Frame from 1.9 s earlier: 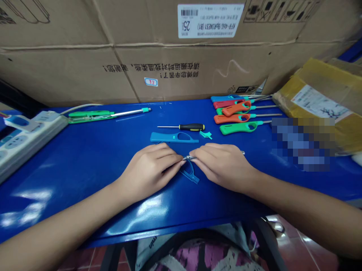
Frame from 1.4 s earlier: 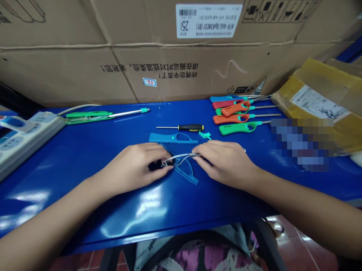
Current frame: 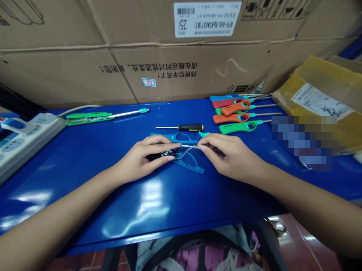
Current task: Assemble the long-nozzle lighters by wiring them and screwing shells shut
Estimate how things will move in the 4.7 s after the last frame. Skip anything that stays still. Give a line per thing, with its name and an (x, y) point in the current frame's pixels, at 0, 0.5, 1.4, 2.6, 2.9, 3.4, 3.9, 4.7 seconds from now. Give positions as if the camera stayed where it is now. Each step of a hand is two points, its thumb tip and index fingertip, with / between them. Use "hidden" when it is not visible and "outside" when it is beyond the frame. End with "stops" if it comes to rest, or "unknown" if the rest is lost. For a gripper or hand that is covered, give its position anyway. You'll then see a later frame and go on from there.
wired lighter core with fuel tank and metal nozzle: (187, 147) (188, 149) (190, 160) (191, 157) stops
left hand: (172, 159)/(182, 146) (174, 161)/(185, 149) (175, 168)/(186, 159) (176, 169)/(187, 159) (176, 170)/(188, 159) (176, 168)/(184, 161) (177, 165)/(183, 160) (177, 172)/(185, 151)
right hand: (202, 149)/(200, 152) (200, 152)/(200, 152) (206, 160)/(205, 165) (202, 159)/(195, 155) (198, 158)/(195, 156) (206, 158)/(206, 160) (206, 155)/(203, 158) (205, 155)/(209, 155)

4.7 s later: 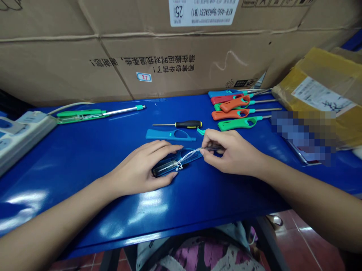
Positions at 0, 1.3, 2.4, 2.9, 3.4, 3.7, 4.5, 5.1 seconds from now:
blue lighter shell half: (182, 157) (178, 188) (180, 185) (177, 172) (174, 157) (174, 154) (169, 154) (168, 169)
wired lighter core with fuel tank and metal nozzle: (190, 154) (180, 163) (180, 164) (179, 163) (180, 160) (183, 161) stops
left hand: (174, 171)/(182, 149) (183, 169)/(184, 157) (183, 172)/(184, 161) (179, 180)/(182, 160) (176, 163)/(171, 158) (178, 162)/(172, 150) (172, 159)/(172, 149) (175, 166)/(182, 161)
right hand: (204, 153)/(208, 153) (193, 165)/(184, 160) (190, 167)/(187, 159) (192, 165)/(188, 157) (193, 162)/(189, 156) (192, 163)/(187, 156) (193, 166)/(195, 159) (192, 167)/(182, 164)

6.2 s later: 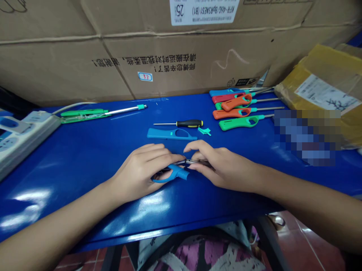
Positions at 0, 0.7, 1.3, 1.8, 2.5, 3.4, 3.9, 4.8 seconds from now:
blue lighter shell half: (171, 172) (172, 173) (178, 174) (170, 156) (177, 158) (177, 162) (179, 162) (175, 162)
left hand: (176, 168)/(185, 160) (176, 165)/(182, 165) (179, 166)/(176, 165) (181, 165)/(175, 146) (181, 169)/(176, 157) (181, 170)/(179, 158) (181, 169)/(177, 160) (180, 164)/(179, 162)
right hand: (192, 166)/(184, 155) (194, 168)/(187, 165) (191, 167)/(188, 166) (193, 164)/(192, 164) (193, 164)/(194, 165) (193, 164)/(184, 159) (194, 164)/(188, 161) (192, 168)/(188, 154)

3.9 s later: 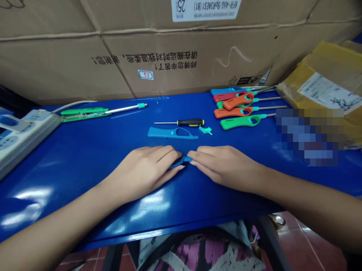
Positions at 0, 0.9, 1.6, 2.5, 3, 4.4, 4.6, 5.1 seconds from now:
blue lighter shell half: (180, 161) (176, 162) (176, 166) (172, 168) (177, 151) stops
wired lighter core with fuel tank and metal nozzle: (189, 160) (186, 159) (185, 166) (184, 160) (189, 153) stops
left hand: (182, 168)/(178, 159) (181, 164)/(180, 161) (185, 169)/(188, 168) (183, 176)/(193, 156) (174, 168)/(177, 151) (169, 165)/(168, 161) (169, 168)/(172, 163) (171, 176)/(169, 172)
right hand: (196, 164)/(189, 161) (193, 168)/(189, 153) (189, 169)/(189, 169) (197, 156)/(191, 161) (206, 149)/(205, 155) (209, 148)/(208, 153) stops

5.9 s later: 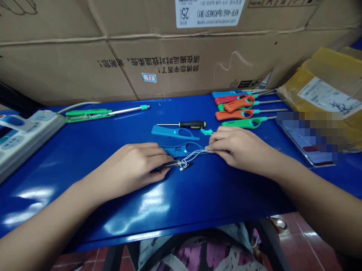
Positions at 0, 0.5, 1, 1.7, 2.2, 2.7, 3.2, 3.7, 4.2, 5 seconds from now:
left hand: (170, 169)/(177, 163) (166, 160)/(175, 155) (164, 159)/(171, 157) (166, 159)/(174, 157) (172, 158)/(173, 156) (171, 159)/(175, 157) (172, 161)/(175, 159) (172, 163)/(185, 159) (170, 159)/(184, 154) (171, 158)/(182, 147)

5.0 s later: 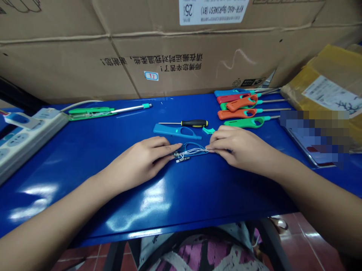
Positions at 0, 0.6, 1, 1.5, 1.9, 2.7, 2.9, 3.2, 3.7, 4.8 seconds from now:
left hand: (173, 157)/(184, 146) (174, 157)/(178, 151) (174, 159)/(185, 155) (180, 169)/(196, 158) (175, 157)/(185, 148) (181, 146)/(186, 144) (180, 150)/(186, 145) (175, 156)/(176, 149) (178, 159)/(175, 155) (183, 161)/(184, 157)

